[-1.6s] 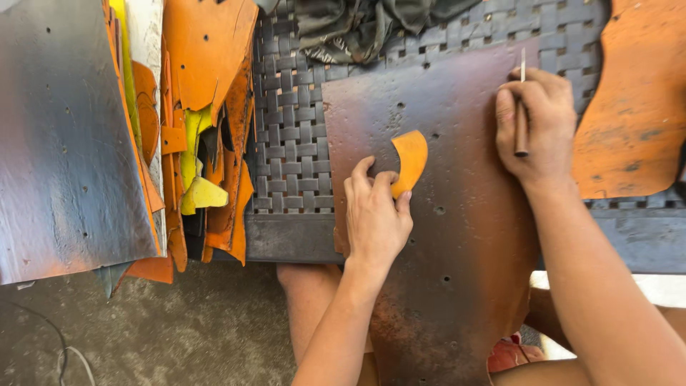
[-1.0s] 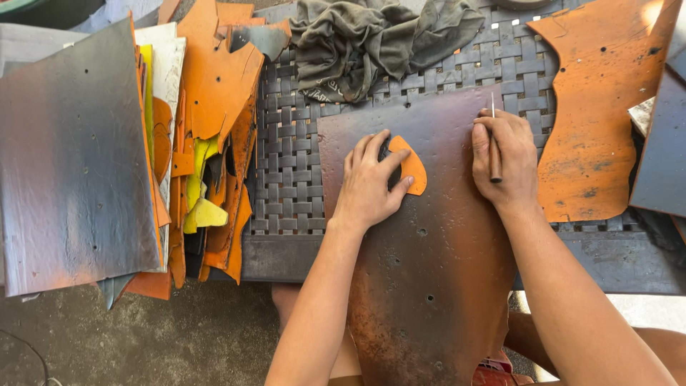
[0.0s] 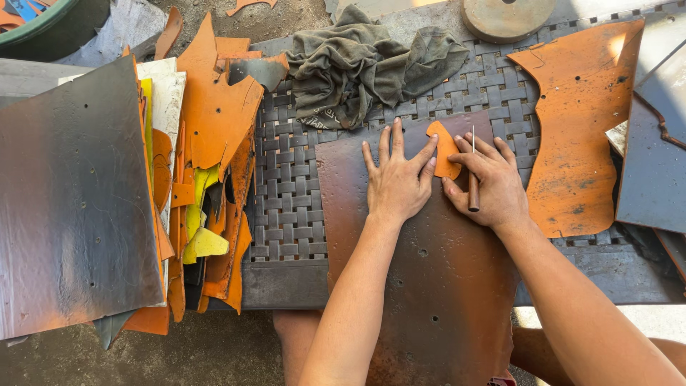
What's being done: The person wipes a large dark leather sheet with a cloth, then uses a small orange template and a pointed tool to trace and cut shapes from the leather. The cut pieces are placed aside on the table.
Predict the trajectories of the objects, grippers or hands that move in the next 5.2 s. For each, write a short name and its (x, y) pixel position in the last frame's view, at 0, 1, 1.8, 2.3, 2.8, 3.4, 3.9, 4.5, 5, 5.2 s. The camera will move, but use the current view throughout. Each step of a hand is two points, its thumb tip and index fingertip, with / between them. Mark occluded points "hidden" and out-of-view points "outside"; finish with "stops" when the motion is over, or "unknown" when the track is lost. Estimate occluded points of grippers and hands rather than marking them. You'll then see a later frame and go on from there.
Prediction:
small orange curved template: (445, 149) (444, 147) (444, 146) (447, 139) (448, 137) (451, 138) (459, 161) (460, 164) (443, 155) (443, 158)
pointed awl with brown handle: (474, 177) (475, 175) (474, 175) (518, 140) (492, 106) (488, 191) (489, 200) (542, 186) (444, 96) (440, 108)
left hand: (433, 160)/(438, 138) (419, 162)/(437, 136) (441, 165)/(435, 135) (438, 153)/(438, 145) (441, 156)/(440, 139) (442, 149)/(438, 142) (449, 162)/(443, 147) (445, 148)/(448, 146) (490, 161)/(472, 153) (492, 166)/(475, 169)
right hand: (446, 184)/(453, 160) (447, 181)/(453, 157) (447, 181)/(452, 157) (484, 116)/(474, 112) (472, 97)/(458, 110) (475, 166)/(482, 177) (463, 180)/(450, 184) (512, 161)/(504, 167) (413, 104)/(428, 131) (412, 116)/(428, 138)

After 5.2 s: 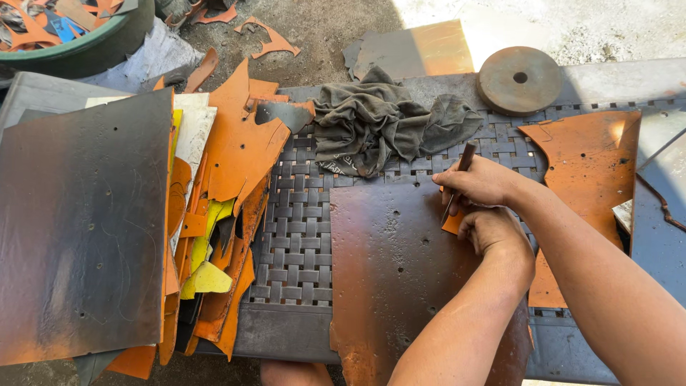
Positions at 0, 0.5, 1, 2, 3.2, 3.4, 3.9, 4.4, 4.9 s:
small orange curved template: (453, 220) (455, 219) (454, 213) (455, 202) outside outside outside outside (467, 242)
pointed awl with brown handle: (461, 175) (455, 169) (441, 154) (528, 130) outside (631, 374) outside (634, 346) (521, 273)
left hand: (500, 235)/(484, 235) (505, 231)/(486, 217) (498, 231)/(478, 223) (493, 234)/(483, 227) outside outside outside outside (465, 271)/(453, 227)
right hand: (434, 179)/(446, 201) (431, 180)/(451, 198) (414, 162)/(440, 177) (500, 121)/(499, 148) (593, 369)/(593, 354) (578, 351)/(576, 336) (635, 335)/(638, 334) (583, 313)/(587, 296) (496, 268)/(500, 245)

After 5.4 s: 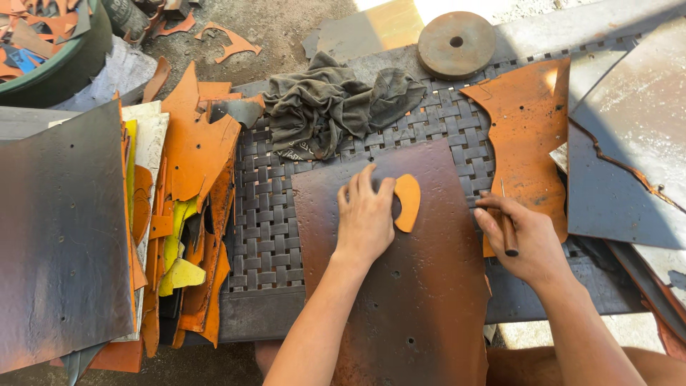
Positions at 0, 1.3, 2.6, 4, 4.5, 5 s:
small orange curved template: (407, 202) (431, 160) stops
pointed awl with brown handle: (508, 228) (459, 191) stops
left hand: (389, 212)/(391, 189) (430, 185)/(425, 159) (418, 178)/(425, 158) (425, 182)/(425, 161) (426, 183)/(425, 160) (430, 185)/(427, 164)
right hand: (479, 216)/(482, 203) (436, 197)/(440, 170) stops

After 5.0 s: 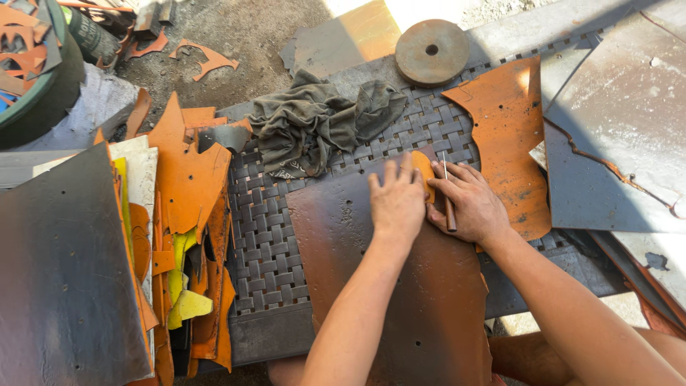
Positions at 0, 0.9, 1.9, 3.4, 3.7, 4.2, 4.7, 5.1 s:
small orange curved template: (424, 172) (426, 173) (434, 196) (419, 166) (419, 181) (423, 187) (425, 194) (425, 178)
pointed awl with brown handle: (449, 198) (456, 117) (467, 255) (510, 123) (423, 142) (418, 146) (385, 170) (415, 113)
left hand: (423, 197)/(417, 175) (419, 192)/(418, 180) (423, 181)/(423, 179) (452, 199)/(446, 200) (461, 201)/(446, 199) (464, 202)/(447, 201) (462, 201)/(447, 197) (451, 201)/(440, 195)
right hand: (430, 210)/(431, 181) (437, 112)/(435, 135) (446, 232)/(446, 221) (461, 117)/(460, 133) (399, 159)/(416, 171) (398, 165)/(414, 176) (373, 179)/(391, 171) (391, 125)/(403, 142)

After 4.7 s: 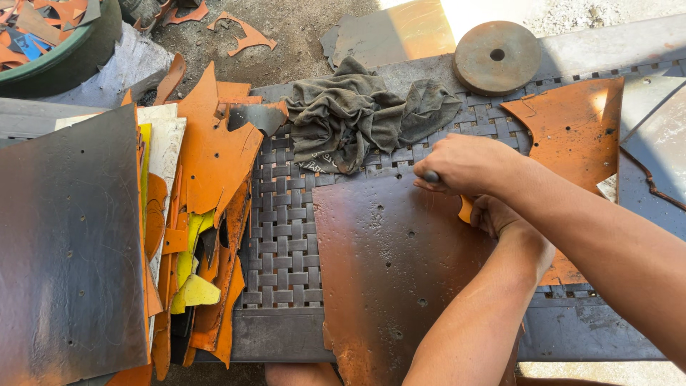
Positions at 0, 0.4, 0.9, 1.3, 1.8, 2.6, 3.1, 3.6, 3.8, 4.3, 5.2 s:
small orange curved template: (466, 208) (470, 191) (467, 189) (465, 183) (414, 304) (404, 335) (409, 329) (419, 302) (422, 329) (421, 354) (376, 374)
pointed awl with brown handle: (432, 177) (476, 119) (471, 117) (516, 113) (676, 314) (624, 334) (614, 331) (463, 384) outside outside outside
large dark leather sheet: (411, 285) (411, 285) (411, 285) (411, 285) (411, 285) (411, 285) (411, 285) (439, 297) (442, 308) (449, 344) (438, 335)
left hand: (508, 221)/(491, 215) (497, 220)/(484, 212) (498, 219)/(483, 209) (507, 212)/(491, 203) (432, 352)/(413, 325) (413, 373)/(398, 338) (418, 367)/(402, 332) (423, 339)/(408, 304) (414, 364)/(405, 331) (406, 382)/(399, 353) (357, 347)/(364, 344)
right hand: (418, 184)/(438, 178) (446, 129)/(455, 148) (446, 128)/(455, 148) (482, 120)/(508, 130) (618, 293)/(619, 278) (578, 323)/(583, 308) (568, 323)/(575, 309) (445, 380)/(441, 347) outside/(446, 359) outside/(457, 368) outside/(462, 358)

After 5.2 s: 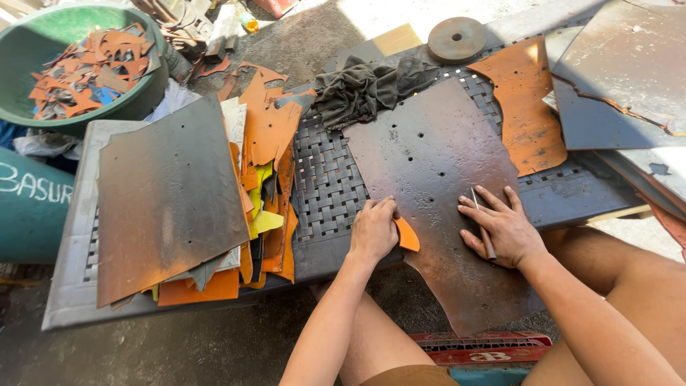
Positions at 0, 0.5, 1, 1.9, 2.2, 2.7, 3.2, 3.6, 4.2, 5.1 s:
small orange curved template: (406, 235) (409, 216) (411, 225) (396, 194) (387, 167) stops
pointed awl with brown handle: (485, 231) (472, 211) (476, 229) (431, 210) (417, 177) (408, 173) (405, 171) (405, 171) (405, 171) (409, 120)
large dark leather sheet: (445, 202) (449, 198) (451, 197) (460, 184) stops
left hand: (389, 219)/(394, 215) (399, 222)/(404, 200) (405, 231)/(396, 203) (394, 207)/(394, 188) (394, 187)/(387, 164) (385, 184)/(381, 160) (384, 182)/(380, 160) (380, 181)/(380, 160) (369, 182)/(380, 160) (376, 175)/(378, 162)
right hand: (465, 233)/(463, 206) (456, 211)/(457, 195) (459, 226)/(460, 204) (412, 220)/(411, 189) (398, 191)/(395, 165) (390, 187)/(390, 157) (388, 187)/(389, 157) (386, 187)/(388, 157) (386, 189)/(388, 157) (392, 118)/(392, 136)

